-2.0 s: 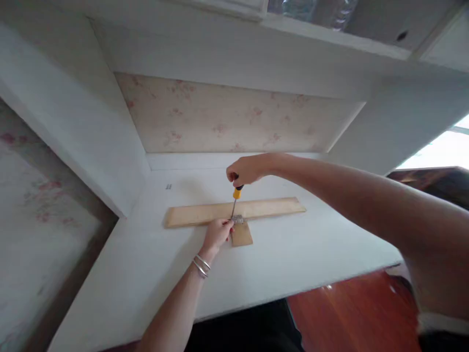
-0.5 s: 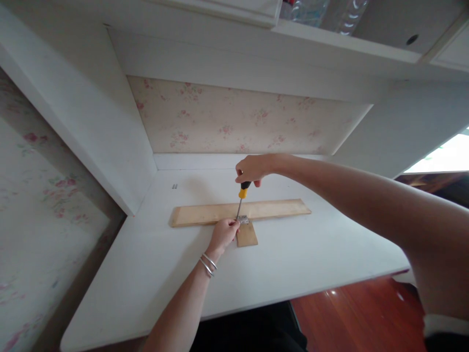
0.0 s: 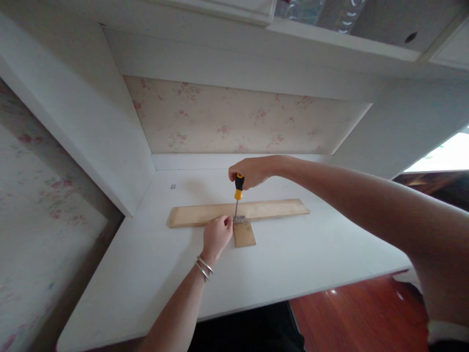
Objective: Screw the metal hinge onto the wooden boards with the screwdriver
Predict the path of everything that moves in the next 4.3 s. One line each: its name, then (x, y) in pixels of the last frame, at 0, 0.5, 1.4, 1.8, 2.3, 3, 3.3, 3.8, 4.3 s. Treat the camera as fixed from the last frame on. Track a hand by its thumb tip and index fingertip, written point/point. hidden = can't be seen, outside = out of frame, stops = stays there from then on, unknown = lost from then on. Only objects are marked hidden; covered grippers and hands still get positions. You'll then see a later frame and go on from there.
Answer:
yellow and black screwdriver: (238, 195) (240, 195) (238, 195) (237, 196) (236, 195) (249, 191) (256, 196) stops
left hand: (231, 218)/(231, 225) (234, 215)/(229, 208) (233, 217)/(228, 209) (233, 217)/(228, 209) (234, 217)/(228, 209) (232, 214)/(232, 212) (244, 223)/(243, 217) stops
right hand: (241, 191)/(233, 182) (236, 184)/(242, 184) (236, 187)/(239, 184) (236, 189)/(237, 185) (238, 191)/(230, 182) (254, 182)/(251, 179) (260, 186)/(259, 185) stops

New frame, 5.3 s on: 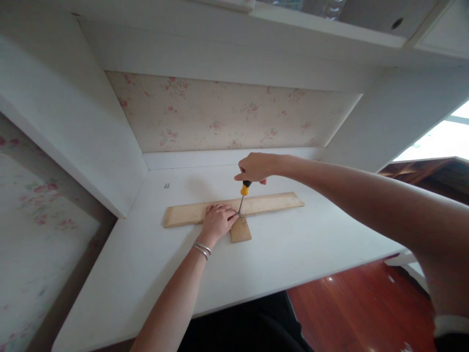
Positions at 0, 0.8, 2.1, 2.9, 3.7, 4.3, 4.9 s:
right hand: (239, 183)/(248, 180) (237, 182)/(250, 180) (235, 180)/(242, 171) (235, 178)/(250, 177) (239, 181)/(249, 180) (240, 184)/(249, 179) (242, 190)/(239, 176)

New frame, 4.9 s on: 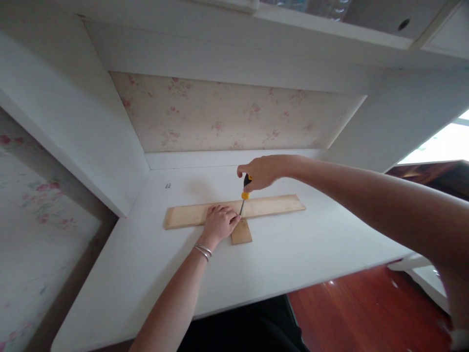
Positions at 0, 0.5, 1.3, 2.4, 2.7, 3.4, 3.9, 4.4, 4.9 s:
right hand: (244, 192)/(241, 178) (241, 184)/(253, 179) (242, 185)/(245, 178) (244, 189)/(244, 178) (242, 186)/(247, 176) (242, 188)/(247, 180) (246, 194)/(242, 180) (241, 190)/(244, 185) (247, 194)/(238, 183)

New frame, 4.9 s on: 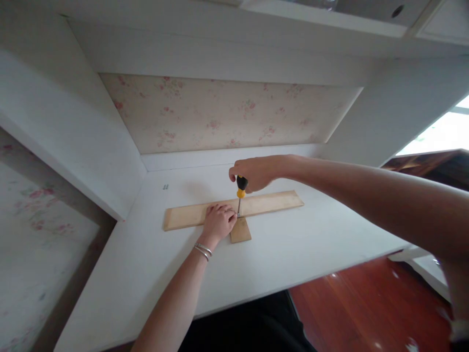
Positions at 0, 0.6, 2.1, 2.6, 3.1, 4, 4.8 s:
yellow and black screwdriver: (240, 194) (244, 193) (241, 190) (243, 191) (252, 181) (291, 221) (283, 225)
left hand: (235, 215)/(236, 217) (235, 215)/(236, 217) (235, 215)/(236, 217) (235, 215)/(237, 217) (237, 214)/(238, 215) (241, 212)/(239, 217) (185, 187)/(184, 187)
right hand: (243, 192)/(234, 181) (246, 190)/(235, 182) (240, 183)/(234, 174) (247, 183)/(236, 178) (258, 176)/(251, 172) (309, 222)/(306, 221) (299, 228)/(297, 226)

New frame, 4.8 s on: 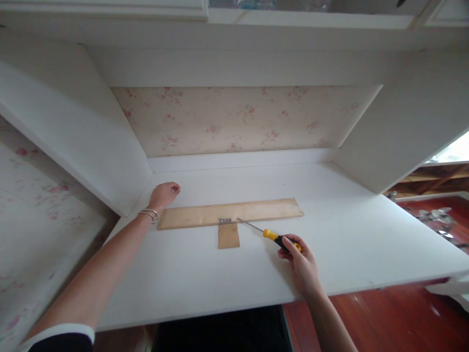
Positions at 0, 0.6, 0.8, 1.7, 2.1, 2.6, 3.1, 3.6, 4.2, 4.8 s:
small metal hinge: (225, 221) (225, 221) (225, 221) (226, 221) (226, 221) (226, 216) (222, 223) (225, 215) (184, 197) (179, 192)
left hand: (179, 189)/(180, 188) (161, 191)/(162, 191) (160, 190)/(162, 189) (218, 219)/(224, 223) (223, 219)/(220, 221) (221, 212)/(218, 216) (226, 214)/(226, 219) (222, 205)/(223, 208) (183, 189)/(183, 191) (177, 188)/(178, 187)
right hand: (285, 239)/(285, 237) (281, 237)/(282, 235) (281, 236)/(282, 235) (276, 244)/(279, 236) (277, 244)/(280, 237) (277, 244)/(279, 237) (282, 244)/(285, 236) (282, 242)/(284, 235) (279, 241)/(283, 234) (278, 239)/(281, 233)

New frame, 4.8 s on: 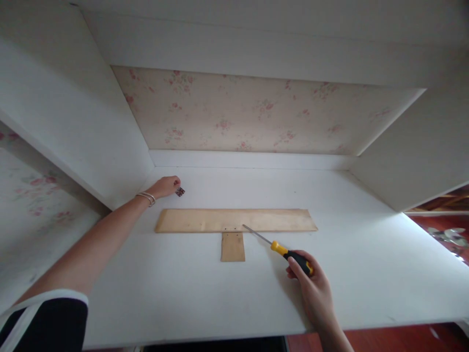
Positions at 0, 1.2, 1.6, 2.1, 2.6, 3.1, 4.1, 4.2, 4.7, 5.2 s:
yellow and black screwdriver: (278, 247) (277, 248) (278, 249) (277, 248) (276, 249) (266, 251) (233, 216) (230, 216) (237, 218) (241, 217)
small metal hinge: (180, 192) (186, 202) (197, 196) (192, 203) (193, 198) (194, 192) (212, 222) (211, 223) (216, 225) (220, 230)
left hand: (179, 186)/(179, 186) (188, 199)/(188, 199) (196, 194)/(197, 193) (194, 196)/(195, 195) unknown
right hand: (292, 261)/(294, 252) (292, 262)/(293, 253) (292, 262)/(293, 253) (291, 263)/(293, 253) (289, 263)/(290, 253) (274, 267)/(275, 254) (218, 223)/(221, 229) (214, 224)/(219, 228) (219, 228)/(228, 230) (221, 229)/(232, 226)

